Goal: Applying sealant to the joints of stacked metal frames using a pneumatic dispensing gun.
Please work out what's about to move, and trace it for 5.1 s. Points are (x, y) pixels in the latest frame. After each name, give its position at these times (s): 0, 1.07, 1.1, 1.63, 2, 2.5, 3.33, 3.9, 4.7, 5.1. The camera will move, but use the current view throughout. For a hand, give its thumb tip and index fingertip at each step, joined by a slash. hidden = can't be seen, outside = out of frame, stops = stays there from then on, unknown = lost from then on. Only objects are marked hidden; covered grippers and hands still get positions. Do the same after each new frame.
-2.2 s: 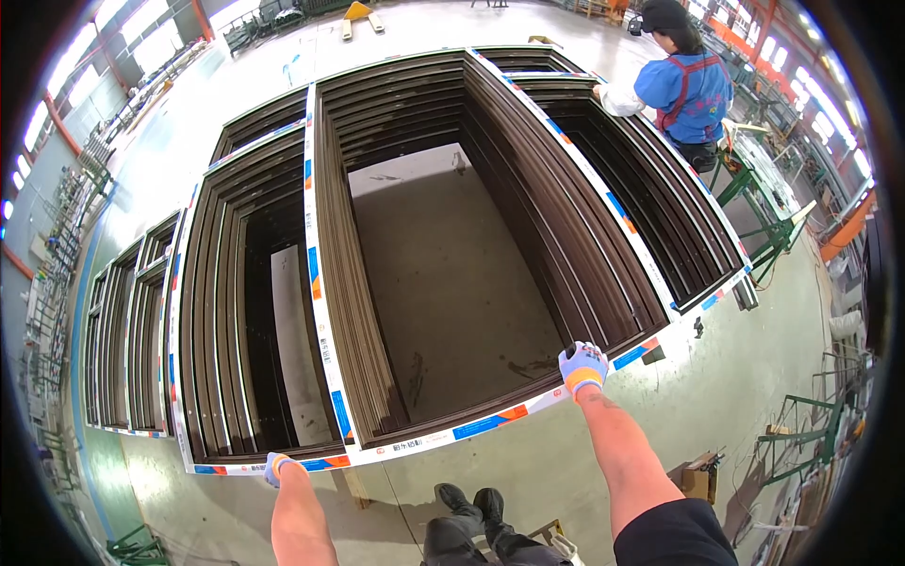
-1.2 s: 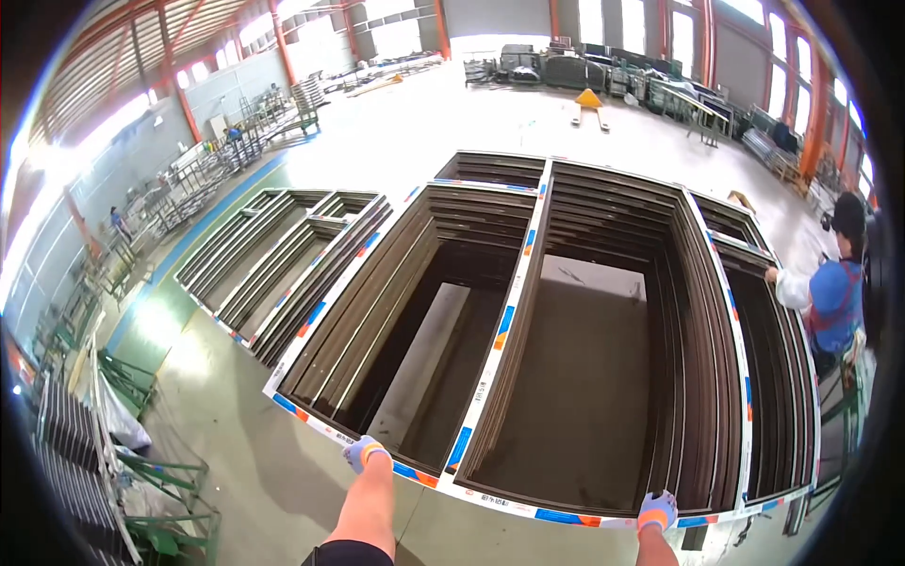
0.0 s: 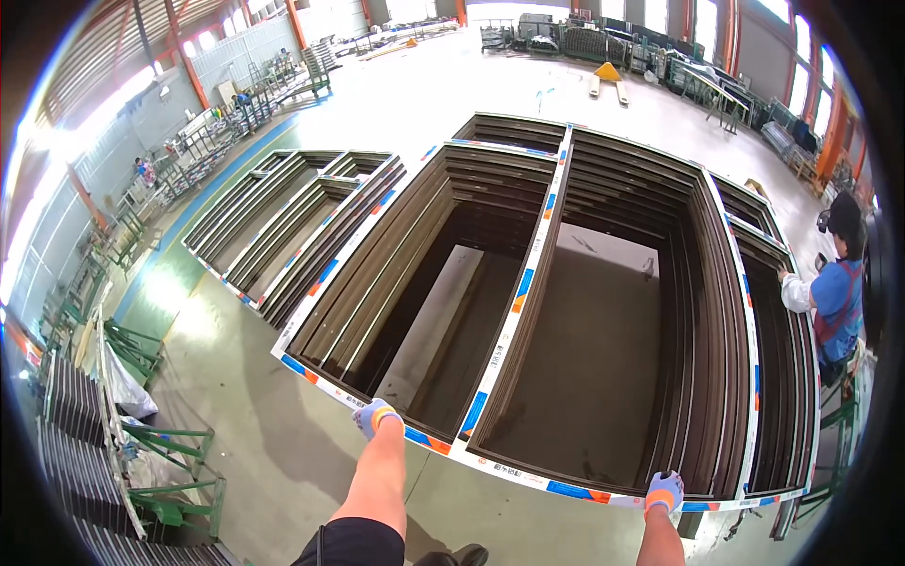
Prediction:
left hand: (372, 404)/(367, 413) (371, 403)/(366, 414) (371, 403)/(366, 414) (371, 403)/(366, 414) (369, 403)/(363, 415) (347, 405)/(340, 418) (374, 403)/(366, 415) (359, 406)/(349, 415) (362, 408)/(361, 412) (350, 398)/(353, 403)

